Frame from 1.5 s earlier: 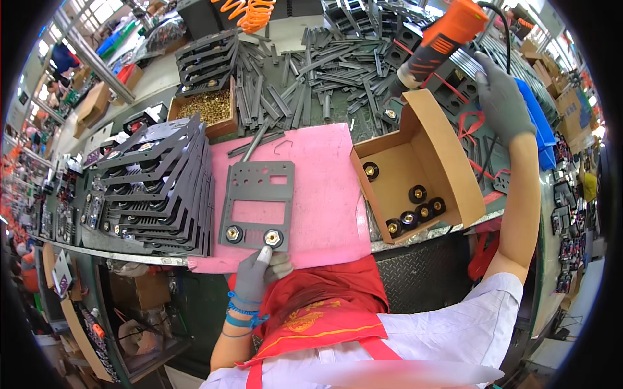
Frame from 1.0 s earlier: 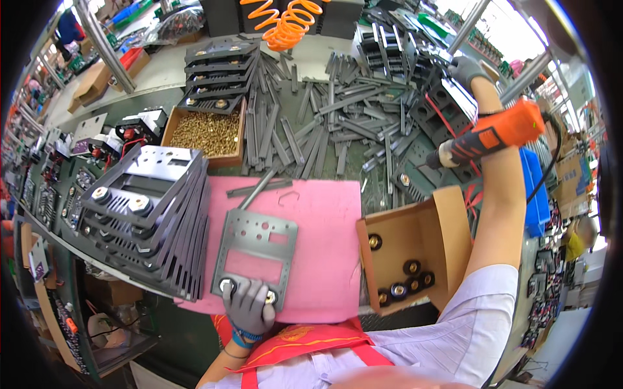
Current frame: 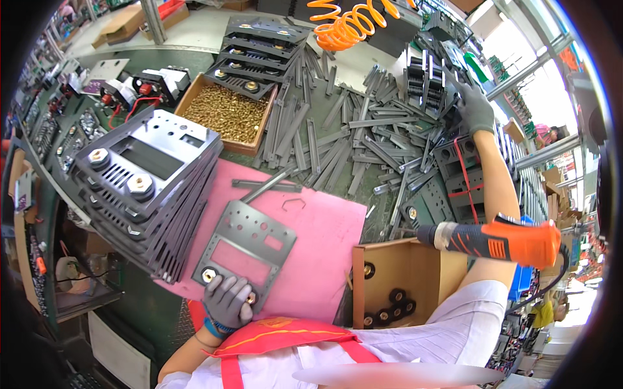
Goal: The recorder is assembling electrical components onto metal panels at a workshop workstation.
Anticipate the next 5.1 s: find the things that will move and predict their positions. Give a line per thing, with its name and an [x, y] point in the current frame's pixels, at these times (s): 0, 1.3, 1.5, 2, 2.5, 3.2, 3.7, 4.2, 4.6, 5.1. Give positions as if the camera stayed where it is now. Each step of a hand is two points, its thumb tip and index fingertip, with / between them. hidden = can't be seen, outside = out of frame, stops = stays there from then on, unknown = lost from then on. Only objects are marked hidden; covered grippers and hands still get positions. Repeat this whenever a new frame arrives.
gray slotted metal panel: hidden [295, 280] [285, 290] stops
black and brass socket connector: [370, 320] [370, 320] [370, 320] [354, 316] [291, 332] [287, 332] [277, 324] [274, 321] [274, 325] [279, 330]
left hand: [247, 301]/[246, 289] [292, 310]/[302, 304] [276, 332]/[286, 327] [288, 347]/[296, 343] [276, 353]/[274, 338] [272, 351]/[272, 342] [267, 339]/[276, 329] [252, 335]/[265, 325] [253, 333]/[265, 329] [259, 334]/[271, 335]
right hand: [464, 104]/[467, 90] [458, 369]/[467, 365] [383, 305]/[405, 286] [344, 333]/[358, 318] [289, 347]/[295, 327] [294, 336]/[285, 324] [269, 364]/[269, 365] [268, 345]/[279, 337] [267, 352]/[280, 338] [265, 353]/[278, 343]

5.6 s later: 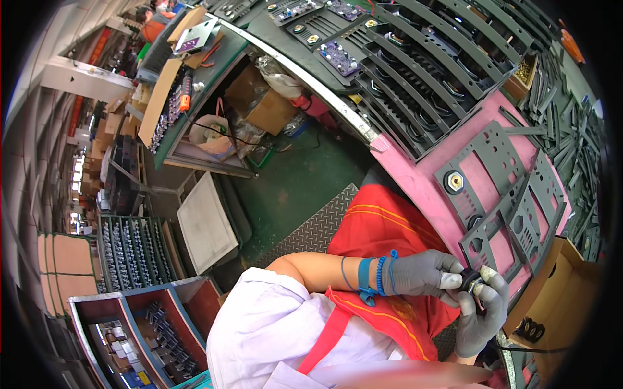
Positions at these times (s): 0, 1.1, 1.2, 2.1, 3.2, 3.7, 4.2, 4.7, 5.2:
gray slotted metal panel: [498, 243] [490, 256] [490, 256] [496, 249] [499, 244] [498, 244] [493, 255] [500, 258] [499, 256]
black and brass socket connector: [468, 280] [457, 274] [458, 274] [467, 263] [468, 257] [473, 260] stops
black and brass socket connector: hidden hidden hidden hidden hidden hidden hidden [527, 323] [530, 306]
silver hex nut with black washer: [476, 284] [485, 268] [485, 268] [484, 262] [474, 256] stops
left hand: [458, 276]/[461, 282] [440, 262]/[451, 271] [441, 262]/[451, 272] [446, 244]/[459, 265] [455, 252]/[460, 262] [456, 252]/[461, 264] [454, 251]/[459, 263] [451, 251]/[461, 249] [439, 303]/[458, 291]
right hand: [457, 300]/[480, 289] [472, 281]/[486, 274] [472, 281]/[486, 274] [472, 281]/[486, 269] [466, 281]/[481, 261] [468, 271]/[481, 250] [497, 280]/[494, 295] [562, 284]/[574, 270] [521, 301]/[545, 284]

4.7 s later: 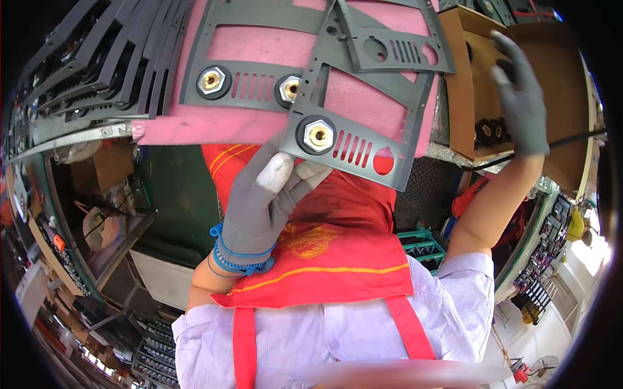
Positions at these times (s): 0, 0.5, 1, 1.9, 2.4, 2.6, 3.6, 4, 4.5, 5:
gray slotted metal panel: [362, 102] [358, 101] [358, 101] [358, 101] [358, 101] [358, 101] [358, 101] [347, 112] [350, 104] [348, 105]
black and brass socket connector: [317, 135] [316, 138] [316, 138] [316, 138] [316, 138] [316, 138] [316, 138] [307, 144] [303, 132] [305, 130]
black and brass socket connector: [484, 131] [473, 115] [362, 156] [350, 194] [342, 197] [342, 190] [346, 196] [372, 178] [374, 167] [373, 163]
silver hex nut with black washer: [317, 135] [315, 138] [315, 138] [315, 138] [315, 138] [315, 138] [315, 138] [307, 144] [303, 132] [305, 130]
silver hex nut with black washer: hidden hidden [374, 164] [356, 208] [347, 206] [345, 208] [406, 156] [376, 131] [376, 118] [377, 164]
left hand: [280, 156]/[307, 129] [327, 222]/[326, 203] [355, 208]/[354, 162] [325, 217]/[341, 199] [312, 195]/[343, 200] [315, 192]/[343, 195] [324, 201]/[347, 196] [344, 184]/[367, 166] [346, 181]/[362, 159] [362, 181]/[365, 168]
right hand: [495, 64]/[498, 41] [451, 126]/[473, 84] [364, 197]/[384, 144] [362, 230]/[368, 210] [355, 230]/[360, 216] [354, 241]/[361, 224] [389, 180]/[412, 162] [372, 156]/[383, 139] [378, 143]/[388, 123] [389, 189]/[388, 166]

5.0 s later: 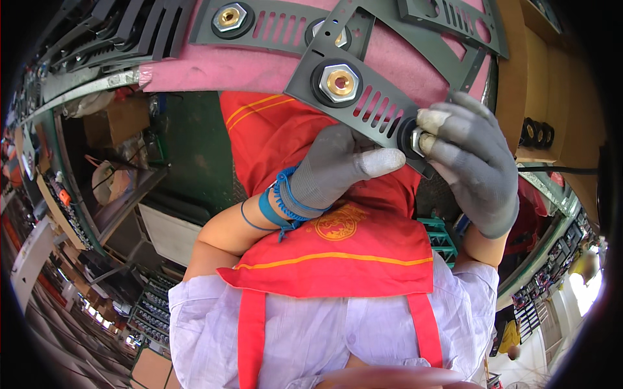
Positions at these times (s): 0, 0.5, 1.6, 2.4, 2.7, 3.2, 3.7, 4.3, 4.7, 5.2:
gray slotted metal panel: [394, 63] [396, 66] [393, 63] outside outside outside outside stops
gray slotted metal panel: [455, 12] [455, 12] [455, 12] hidden [451, 26] [429, 60] [433, 57] stops
black and brass socket connector: [339, 83] [342, 83] [342, 83] [224, 27] outside outside outside stops
black and brass socket connector: [409, 138] [410, 141] [418, 143] [377, 70] outside outside outside stops
black and brass socket connector: hidden hidden hidden hidden hidden [531, 134] [517, 132] [475, 128] [399, 114] [402, 135]
silver hex nut with black washer: [339, 83] [342, 83] [342, 84] [224, 27] outside outside stops
silver hex nut with black washer: [417, 138] [418, 141] [417, 142] [377, 70] outside outside outside stops
silver hex nut with black washer: hidden hidden hidden hidden hidden hidden hidden hidden [414, 120] [419, 143]
left hand: [398, 155]/[401, 141] [398, 156]/[405, 148] [394, 155]/[404, 143] [287, 77]/[331, 78] outside [312, 14]/outside [324, 29]/[322, 1] [426, 184]/[437, 148] [390, 158]/[384, 104] [381, 152]/[391, 137]
right hand: [426, 171]/[430, 143] [421, 168]/[431, 144] [431, 179]/[439, 155] [536, 70]/[549, 83] [443, 136]/[467, 139] [408, 136]/[419, 127] [534, 139]/[536, 109] [471, 149]/[478, 90] [410, 154]/[436, 94] [381, 241]/[370, 239]

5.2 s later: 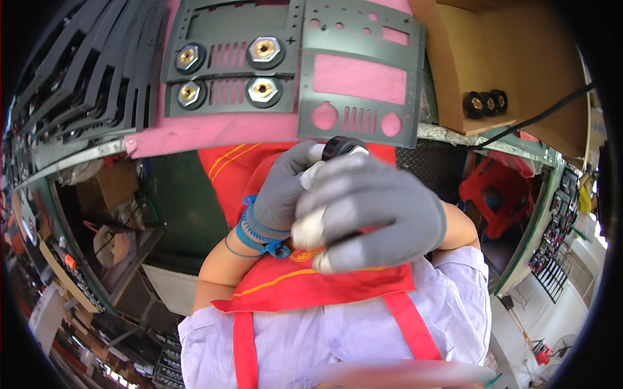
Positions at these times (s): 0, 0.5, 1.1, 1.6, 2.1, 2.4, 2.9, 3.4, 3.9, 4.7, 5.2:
gray slotted metal panel: [360, 75] [360, 75] [362, 85] [373, 107] [369, 106] [363, 105] [356, 104] [352, 102] [351, 104] [352, 102] [355, 101]
black and brass socket connector: [341, 151] [320, 164] [323, 159] [343, 164] [340, 161] [333, 152] [316, 134] [317, 139] [324, 140] [323, 139] [324, 135]
silver hex nut with black washer: [356, 153] [330, 167] [362, 135] [358, 136] [361, 129] [356, 125] [314, 135] [314, 138] [313, 141] [314, 140] [323, 135]
left hand: [329, 170]/[339, 155] [304, 169]/[324, 162] [302, 159]/[326, 154] [316, 172]/[348, 156] [324, 183]/[334, 160] [313, 176]/[329, 155] [299, 150]/[320, 133] [306, 155]/[321, 145] [313, 159]/[326, 149] [307, 156]/[324, 147] [305, 152]/[323, 141]
right hand: [343, 242]/[328, 241] [337, 197]/[343, 169] [358, 155]/[367, 138] [360, 156]/[369, 139] [370, 151]/[372, 133] [364, 146]/[370, 127] [346, 157]/[331, 131] [343, 155]/[331, 133] [344, 160]/[332, 132] [335, 151]/[327, 127] [349, 153]/[345, 141]

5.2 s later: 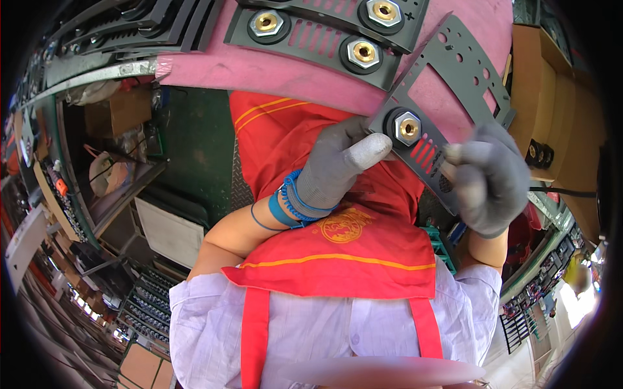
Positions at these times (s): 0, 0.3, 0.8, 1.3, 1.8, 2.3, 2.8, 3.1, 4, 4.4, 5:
black and brass socket connector: [406, 127] [403, 129] [398, 126] [398, 126] [398, 126] [398, 126] [398, 126] [387, 121] [379, 123] [374, 118] [379, 116]
black and brass socket connector: [533, 152] [533, 152] [536, 146] [456, 158] [445, 165] [411, 182] [411, 185] [403, 174] [431, 179] stops
silver hex nut with black washer: [406, 127] [403, 129] [398, 126] [398, 126] [398, 126] [398, 126] [398, 126] [387, 121] [379, 123] [374, 118] [379, 116]
silver hex nut with black washer: hidden hidden hidden hidden hidden [424, 195] [428, 197] [482, 126] [443, 182] [439, 178] [440, 178]
left hand: [380, 137]/[393, 131] [371, 134]/[388, 131] [381, 187]/[384, 180] [441, 199]/[455, 161] [426, 189]/[439, 157] [388, 199]/[410, 177] [383, 189]/[400, 183] [395, 176]/[412, 167] [410, 191]/[427, 169] [420, 184]/[430, 159] [421, 182]/[431, 165]
right hand: [441, 163]/[446, 150] [477, 165]/[483, 122] [536, 151]/[542, 122] [444, 196]/[472, 122] [441, 202]/[457, 166] [500, 148]/[519, 136] [406, 220]/[441, 202] [467, 145]/[485, 138] [449, 199]/[457, 179] [444, 199]/[448, 187] [434, 204]/[452, 170]

